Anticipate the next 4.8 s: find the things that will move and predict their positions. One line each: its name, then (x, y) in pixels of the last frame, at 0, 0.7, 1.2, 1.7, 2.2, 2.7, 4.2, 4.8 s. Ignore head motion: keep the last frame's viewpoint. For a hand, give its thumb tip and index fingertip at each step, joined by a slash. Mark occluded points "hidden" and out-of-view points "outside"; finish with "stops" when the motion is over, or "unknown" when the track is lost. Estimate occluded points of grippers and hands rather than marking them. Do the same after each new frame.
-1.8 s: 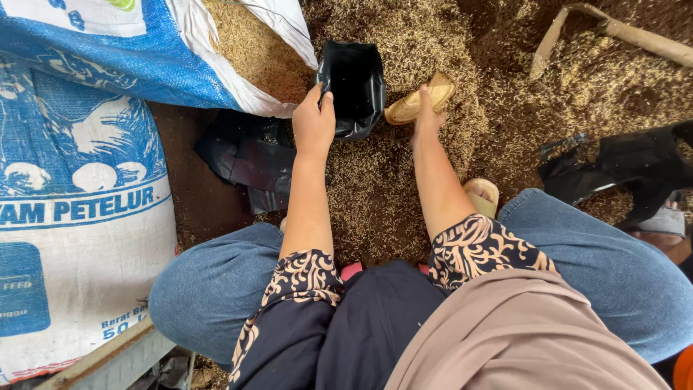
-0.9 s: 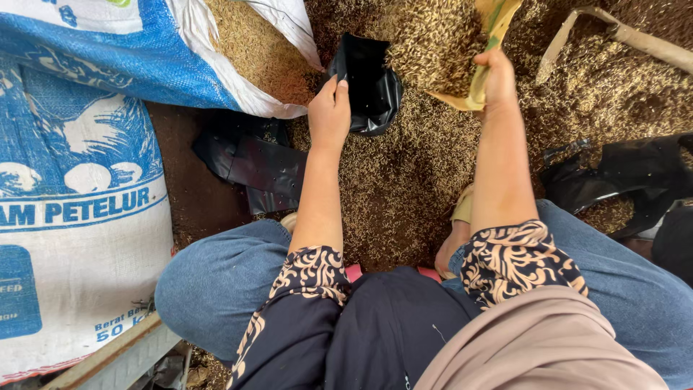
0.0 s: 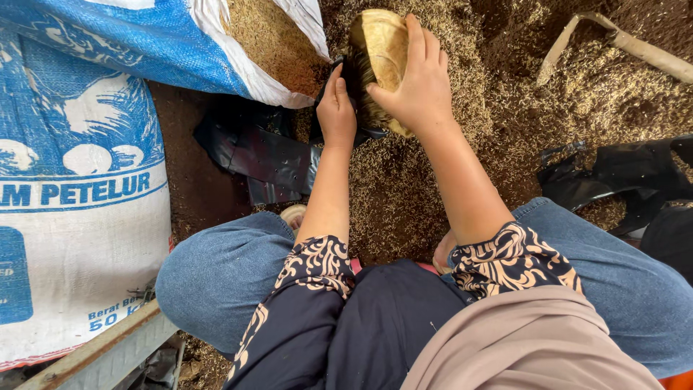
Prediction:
black plastic planting bag: (352, 95) (364, 98) (367, 94) (366, 96) (360, 91) (333, 115) (338, 115) (347, 116)
yellow plastic scoop: (383, 63) (496, 81) (437, 77) (462, 67) (410, 94) (359, 82) (365, 100) (465, 92)
left hand: (340, 80)/(340, 67) (331, 78)/(337, 65) (338, 76)/(343, 62) (346, 80)/(345, 71) (369, 101)/(370, 90) (310, 113)/(310, 102) (312, 109)/(312, 99) (313, 106)/(312, 103)
right hand: (377, 87)/(418, 15) (502, 88)/(540, 62) (440, 83)/(448, 78) (472, 69)/(464, 74) (412, 82)/(427, 77) (348, 107)/(382, 44) (374, 102)/(398, 41) (455, 86)/(477, 83)

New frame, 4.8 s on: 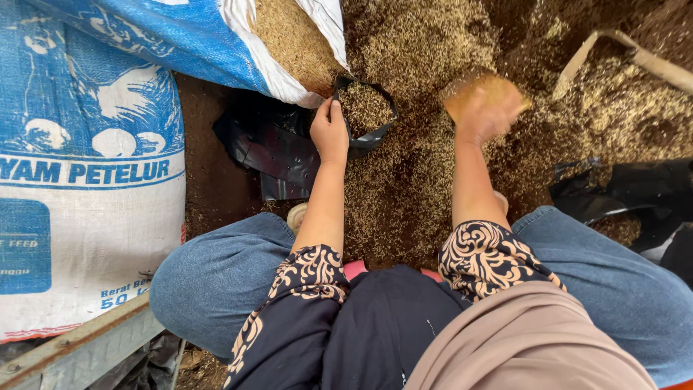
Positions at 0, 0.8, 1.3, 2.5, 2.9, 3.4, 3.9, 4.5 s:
black plastic planting bag: (365, 113) (355, 111) (360, 112) (406, 79) (414, 55) (421, 70) stops
yellow plastic scoop: (483, 97) (497, 89) stops
left hand: (334, 100)/(333, 97) (321, 102)/(324, 97) (322, 102)/(325, 98) (367, 81)/(360, 66) (378, 86)/(373, 86) (438, 92)/(436, 91) (386, 90)/(382, 84) (369, 93)/(368, 92)
right hand: (472, 93)/(494, 92) (386, 107)/(382, 95) (400, 112)/(396, 103) (451, 62)/(457, 59) (395, 78)/(385, 72) (425, 108)/(424, 102) (427, 72)/(425, 81) (448, 49)/(433, 53)

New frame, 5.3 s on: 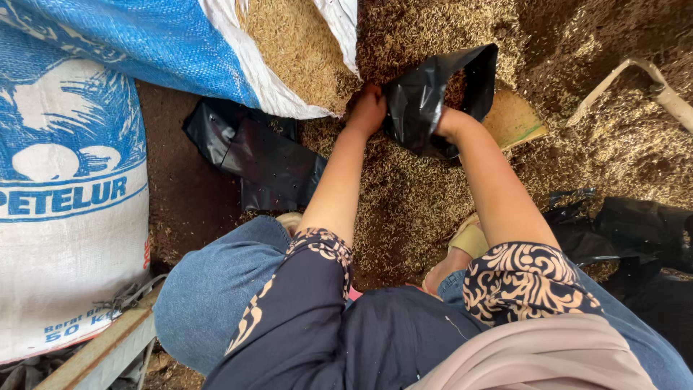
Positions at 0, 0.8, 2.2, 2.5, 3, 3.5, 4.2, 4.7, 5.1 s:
black plastic planting bag: (435, 97) (441, 94) (438, 106) (438, 92) (419, 106) (430, 117) (426, 115) (414, 94) (412, 97)
left hand: (383, 97)/(380, 89) (402, 91)/(387, 100) (445, 71)/(429, 46) (419, 62)/(404, 65) (387, 129)/(370, 97) (432, 151)/(429, 153) (411, 79)/(402, 67) (402, 111)/(397, 100) (405, 125)/(385, 124)
right hand: (410, 119)/(416, 112) (424, 110)/(423, 108) (467, 97)/(499, 92) (479, 92)/(487, 91) (475, 95)/(483, 91) (415, 145)/(419, 119) (410, 123)/(414, 104) (399, 118)/(401, 99) (430, 109)/(427, 106)

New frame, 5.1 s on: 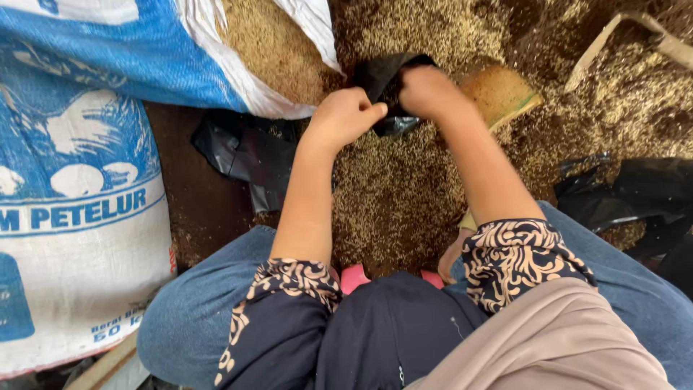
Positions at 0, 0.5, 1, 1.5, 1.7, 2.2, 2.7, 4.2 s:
black plastic planting bag: (388, 87) (384, 98) (395, 94) (406, 89) (401, 82) (410, 90) (405, 90) (410, 99)
left hand: (382, 112)/(366, 114) (383, 122)/(388, 129) (387, 91)/(363, 75) (373, 97)/(367, 98) (394, 111)/(392, 108) (422, 113)/(419, 113) (361, 93)/(348, 86) (385, 80)/(377, 86)
right hand: (408, 96)/(407, 93) (406, 76)/(398, 68) (427, 115)/(434, 117) (439, 78)/(444, 78) (401, 108)/(398, 100) (397, 110)/(394, 96) (396, 103)/(396, 79) (431, 94)/(439, 93)

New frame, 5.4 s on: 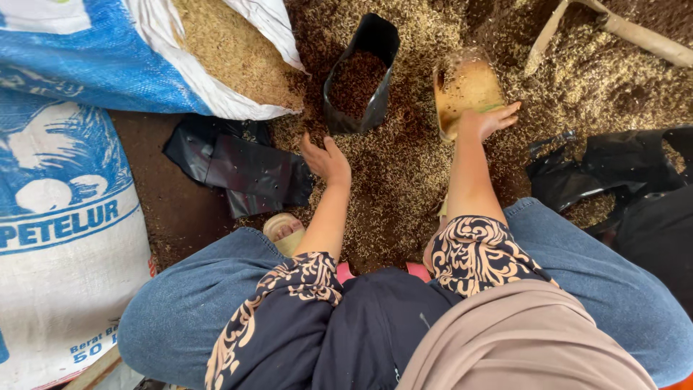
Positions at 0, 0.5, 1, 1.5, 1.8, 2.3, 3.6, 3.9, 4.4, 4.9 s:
black plastic planting bag: (360, 78) (360, 78) (360, 78) (361, 75) (354, 80) (359, 84) (361, 96) (362, 81) (357, 85) (362, 80)
yellow plastic scoop: (468, 95) (458, 102) (443, 121) (459, 72) (405, 60) (367, 60) (444, 87) stops
left hand: (325, 133)/(302, 130) (355, 138)/(327, 140) (432, 128)/(419, 110) (347, 69)/(339, 60) (328, 65)/(320, 64) (335, 72)/(328, 74) (308, 82)/(303, 90) (329, 92)/(313, 100) (320, 71)/(313, 86) (332, 82)/(324, 97)
right hand: (473, 110)/(519, 108) (477, 114)/(504, 76) (451, 128)/(469, 100) (474, 78)/(493, 51) (433, 56)/(455, 36) (362, 21)/(396, 17) (410, 75)/(407, 84) (386, 67)/(412, 65) (385, 48)/(383, 43) (390, 86)/(403, 101)

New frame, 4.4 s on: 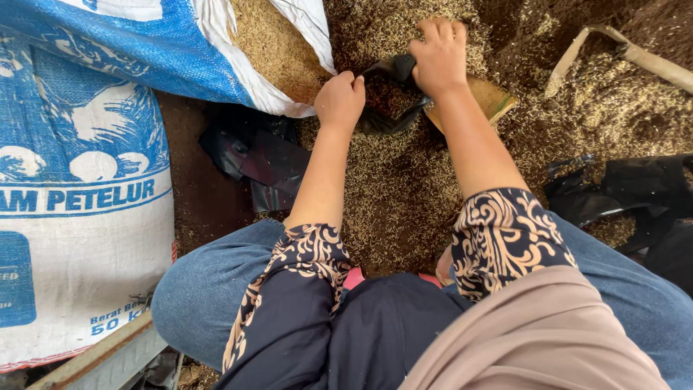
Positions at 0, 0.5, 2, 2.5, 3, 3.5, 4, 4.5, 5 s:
black plastic planting bag: (390, 95) (395, 92) (431, 109) (407, 97) (399, 95) (400, 103) (381, 100) (401, 98) (426, 114)
left hand: (361, 77)/(351, 91) (371, 89)/(360, 103) (374, 93)/(372, 96) (362, 118)/(367, 110) (384, 68)/(375, 55) (436, 151)/(431, 143) (361, 102)/(340, 104) (375, 81)/(371, 88) (367, 86)/(367, 79)
right hand: (424, 61)/(423, 57) (426, 98)/(437, 114) (453, 106)/(446, 106) (399, 101)/(393, 84) (429, 106)/(435, 101) (408, 63)/(400, 63) (381, 83)/(387, 85) (412, 84)/(427, 88) (443, 103)/(440, 111)

